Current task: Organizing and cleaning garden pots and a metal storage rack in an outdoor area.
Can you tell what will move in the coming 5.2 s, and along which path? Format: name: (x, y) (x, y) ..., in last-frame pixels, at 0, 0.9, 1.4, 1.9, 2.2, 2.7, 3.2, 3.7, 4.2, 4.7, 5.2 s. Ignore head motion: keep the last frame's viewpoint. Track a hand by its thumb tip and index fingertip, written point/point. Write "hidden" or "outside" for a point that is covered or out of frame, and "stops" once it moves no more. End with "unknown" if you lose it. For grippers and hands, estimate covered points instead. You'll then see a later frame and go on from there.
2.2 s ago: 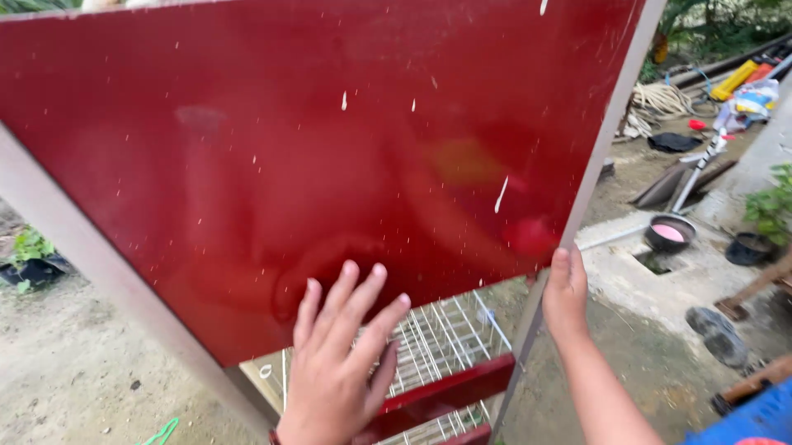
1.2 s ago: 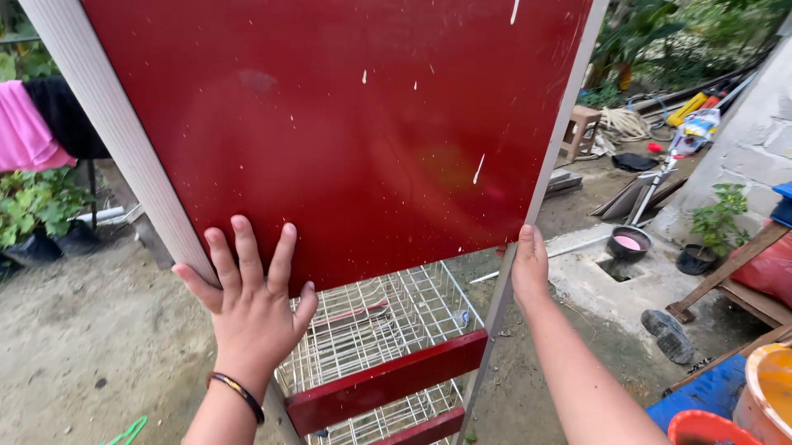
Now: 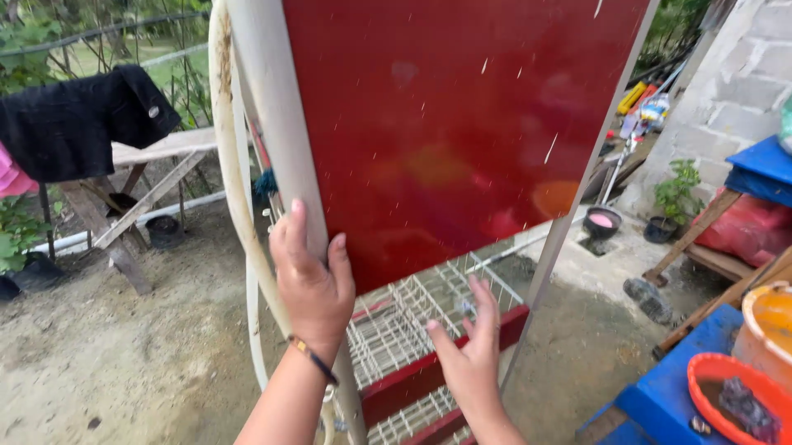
red and white metal storage rack: (421, 235) (507, 232) (523, 225) (492, 199) (476, 177) (479, 159) (485, 149) (480, 148) (472, 134) (456, 131) (457, 136)
left hand: (340, 238)/(297, 205) (522, 299)/(508, 244) (472, 248)/(484, 204) (469, 231)/(479, 212) (470, 204)/(478, 186) (521, 181)/(528, 172) (534, 182)/(547, 155) (422, 154)/(419, 122) (396, 146)/(404, 108) (384, 155)/(392, 111) (367, 155)/(354, 126)
right hand: (437, 321)/(477, 279) (513, 311)/(590, 291) (528, 312)/(609, 283) (543, 309)/(621, 275) (545, 274)/(619, 233) (621, 247)/(648, 222) (630, 237)/(659, 216) (647, 227)/(682, 215) (638, 224)/(710, 226) (419, 145)/(426, 110) (426, 141)/(432, 133)

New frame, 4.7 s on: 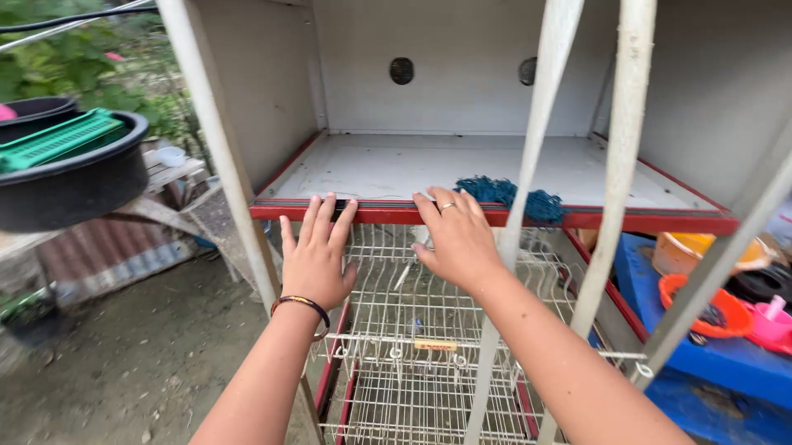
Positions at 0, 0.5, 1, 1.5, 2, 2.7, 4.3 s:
red and white metal storage rack: (470, 210) (460, 212) (428, 209) (414, 202) (459, 198) (472, 187) (497, 201)
left hand: (347, 266)/(345, 199) (308, 270)/(265, 231) (295, 244)/(266, 226) (291, 239)/(265, 218) (332, 172)/(319, 156) (329, 164)/(317, 154) (335, 156)/(296, 138)
right hand: (418, 244)/(419, 192) (409, 227)/(417, 215) (404, 233)/(416, 221) (404, 226)/(415, 215) (418, 205)/(430, 193) (392, 189)/(399, 171) (783, 215)/outside

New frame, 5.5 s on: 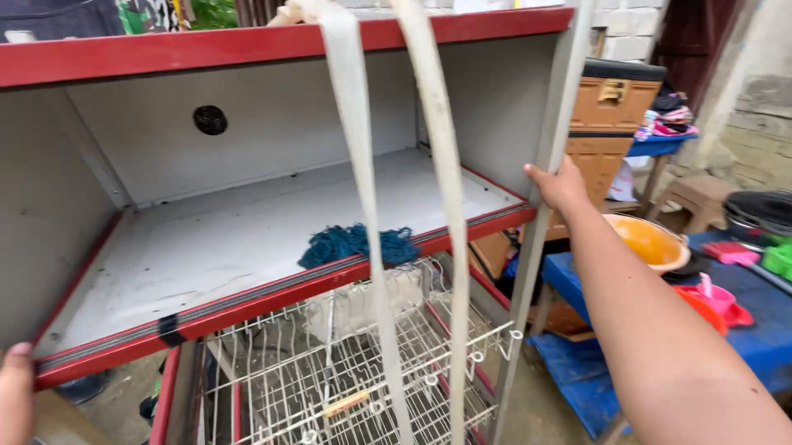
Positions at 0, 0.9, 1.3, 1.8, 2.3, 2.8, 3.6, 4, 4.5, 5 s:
red and white metal storage rack: (309, 272) (307, 254) (312, 260) (317, 233) (321, 232) (302, 224) (296, 232) (287, 235) (265, 234) (265, 234)
left hand: (23, 360)/(23, 352) (4, 316)/outside (3, 331)/outside (40, 253)/outside (40, 283)/outside (26, 284)/outside (36, 295)/outside (41, 299)/outside (157, 273)/(71, 252) (252, 267)/(215, 229)
right hand: (527, 167)/(542, 158) (506, 162)/(527, 162) (514, 170)/(537, 169) (521, 191)/(542, 186) (501, 181)/(527, 183) (489, 169)/(510, 171) (470, 175)/(487, 173) (470, 169)/(489, 163) (460, 192)/(491, 167) (435, 218)/(449, 191)

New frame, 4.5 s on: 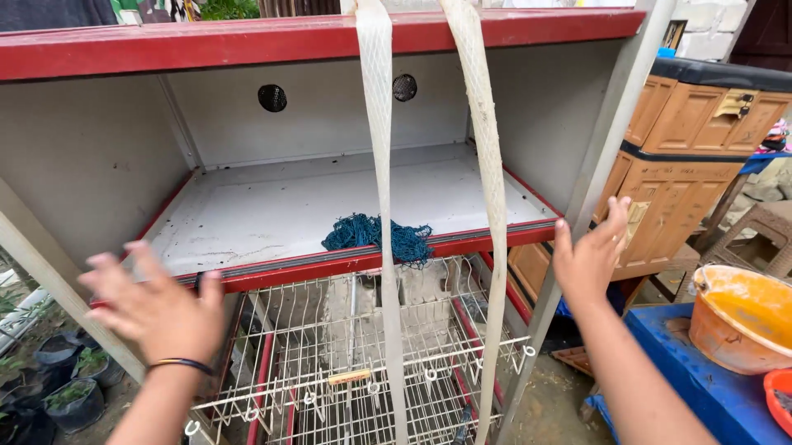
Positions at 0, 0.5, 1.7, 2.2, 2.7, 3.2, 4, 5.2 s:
whitish plastic hose: (493, 185) (493, 185) (528, 43) (574, 87) (508, 208) (534, 242) (531, 244) (592, 143)
left hand: (215, 276)/(134, 248) (313, 284)/(278, 239) (404, 278)/(384, 242) (386, 121)/(385, 15) (426, 245)/(413, 173) (416, 296)/(414, 234) (408, 300)/(418, 236) (418, 309)/(420, 238)
right hand: (559, 223)/(607, 198) (521, 248)/(542, 219) (473, 71)/(490, 69) (520, 93)/(541, 94) (476, 338)/(484, 320) (506, 393)/(525, 378) (502, 371)/(522, 347) (537, 290)/(559, 283)

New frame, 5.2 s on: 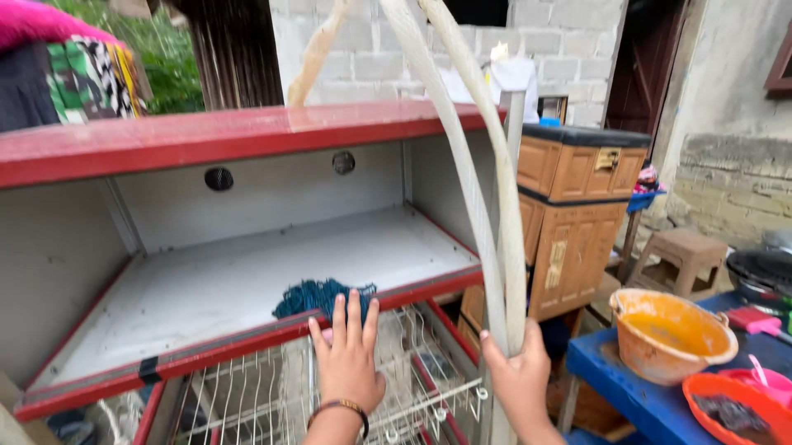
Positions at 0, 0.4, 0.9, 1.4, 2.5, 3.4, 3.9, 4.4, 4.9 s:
whitish plastic hose: (506, 198) (501, 158) (494, 151) (590, 67) (609, 75) (590, 63) (568, 73) (517, 63) (503, 80)
left hand: (376, 374)/(371, 299) (374, 377)/(375, 302) (381, 348)/(380, 310) (382, 339)/(377, 320) (395, 375)/(385, 313) (579, 179)/(580, 108) (526, 175)/(522, 110) (531, 178)/(534, 117) (537, 173)/(538, 118)
right hand: (486, 335)/(504, 325) (490, 246)/(510, 241) (498, 224)/(535, 172) (567, 77)/(602, 44) (592, 72)/(622, 64) (572, 66)/(587, 72) (552, 76)/(568, 79) (504, 74)/(523, 75) (489, 91)/(507, 93)

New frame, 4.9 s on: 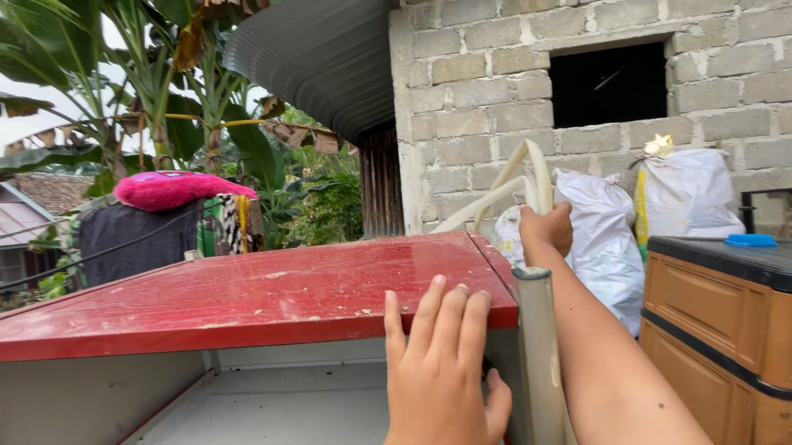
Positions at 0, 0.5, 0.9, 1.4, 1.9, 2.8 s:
whitish plastic hose: (541, 195) (536, 195) (629, 180) (729, 192) outside outside
left hand: (489, 375)/(475, 293) (483, 372)/(480, 298) (474, 364)/(469, 296) (444, 344)/(444, 283) (442, 328)/(422, 269) outside
right hand: (521, 209)/(550, 209) (516, 204)/(538, 215) (600, 185)/(625, 203) (714, 200)/(713, 208) outside outside

